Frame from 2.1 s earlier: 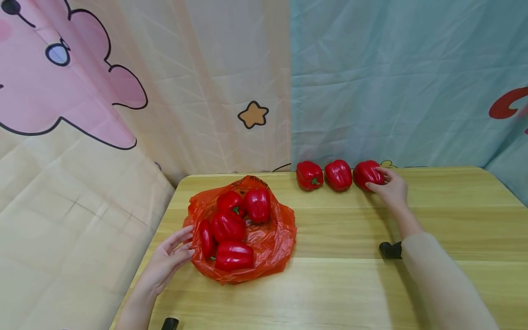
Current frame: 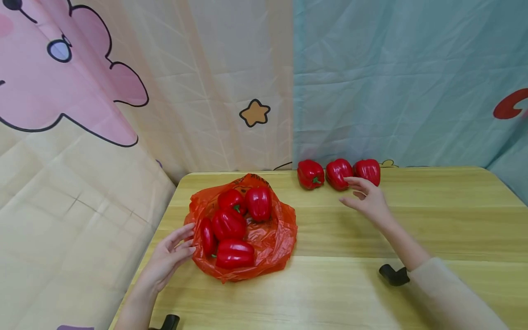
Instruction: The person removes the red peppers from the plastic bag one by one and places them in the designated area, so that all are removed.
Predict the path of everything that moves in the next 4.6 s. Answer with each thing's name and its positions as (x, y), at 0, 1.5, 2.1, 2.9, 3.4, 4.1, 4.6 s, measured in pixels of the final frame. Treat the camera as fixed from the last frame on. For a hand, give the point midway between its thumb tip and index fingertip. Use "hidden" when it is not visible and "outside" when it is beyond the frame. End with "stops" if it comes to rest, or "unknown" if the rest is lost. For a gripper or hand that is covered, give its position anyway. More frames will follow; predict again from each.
red bell pepper: (235, 254) (235, 254) (235, 253) (235, 254) (237, 253) (248, 243) (261, 228)
right hand: (342, 189) (251, 237) (238, 253) (231, 257) (235, 254) (249, 242) (263, 227)

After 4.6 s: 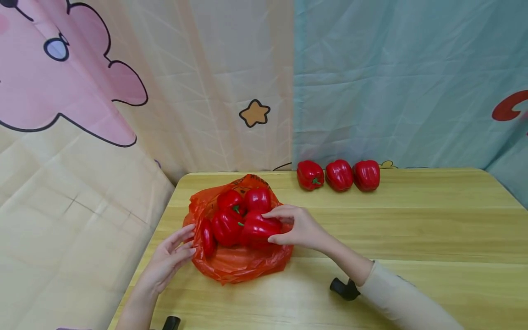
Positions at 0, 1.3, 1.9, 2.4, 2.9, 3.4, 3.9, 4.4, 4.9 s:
red bell pepper: (262, 229) (314, 205) (343, 197) (364, 194) (383, 196) (398, 202) (405, 203) (404, 194) (400, 183)
right hand: (264, 228) (320, 202) (352, 194) (374, 192) (394, 194) (407, 199) (415, 200) (414, 191) (408, 179)

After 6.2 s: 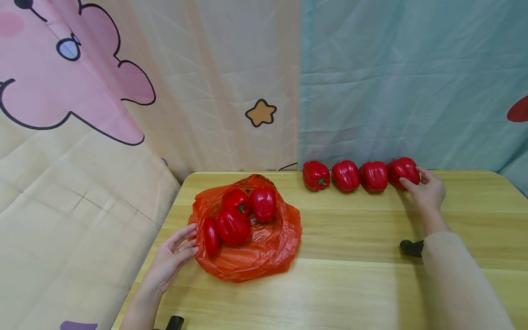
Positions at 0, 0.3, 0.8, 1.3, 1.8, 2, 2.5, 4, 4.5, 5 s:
right hand: (412, 171) (413, 170) (402, 171) (366, 175) (325, 182) (309, 184) (280, 194) (261, 199) stops

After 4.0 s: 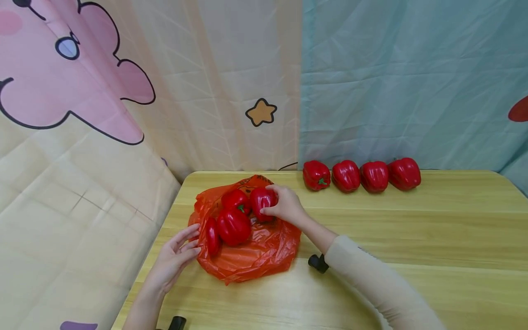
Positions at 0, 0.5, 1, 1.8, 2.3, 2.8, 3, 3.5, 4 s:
red bell pepper: (263, 204) (262, 202) (261, 202) (262, 202) (264, 200) (273, 197) (281, 197) (305, 197) (317, 204)
right hand: (261, 199) (258, 201) (258, 202) (259, 202) (260, 199) (271, 197) (279, 196) (304, 198) (317, 202)

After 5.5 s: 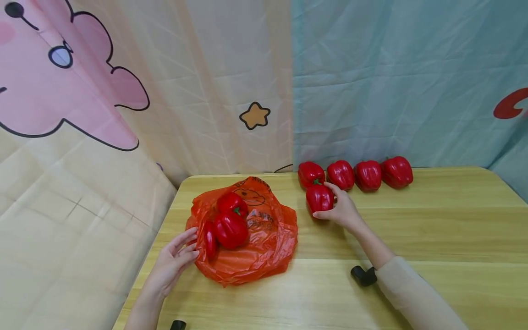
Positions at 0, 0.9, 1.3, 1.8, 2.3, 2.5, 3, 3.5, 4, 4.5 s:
red bell pepper: (231, 230) (231, 230) (231, 230) (231, 230) (231, 230) (231, 230) (231, 230) (231, 231) (234, 230) (244, 231)
right hand: (319, 198) (321, 192) (318, 184) (288, 187) (245, 202) (234, 206) (217, 212) (215, 219) (222, 222) (238, 226)

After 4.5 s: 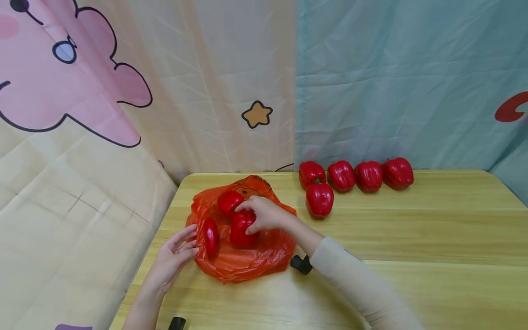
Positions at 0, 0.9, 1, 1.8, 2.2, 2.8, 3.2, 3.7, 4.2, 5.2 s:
red bell pepper: (244, 229) (250, 230) (250, 230) (255, 224) (262, 219) (284, 208) (303, 205) (322, 200) (347, 199) (361, 201)
right hand: (238, 224) (248, 227) (247, 226) (257, 221) (266, 216) (291, 207) (309, 203) (332, 199) (358, 197) (371, 199)

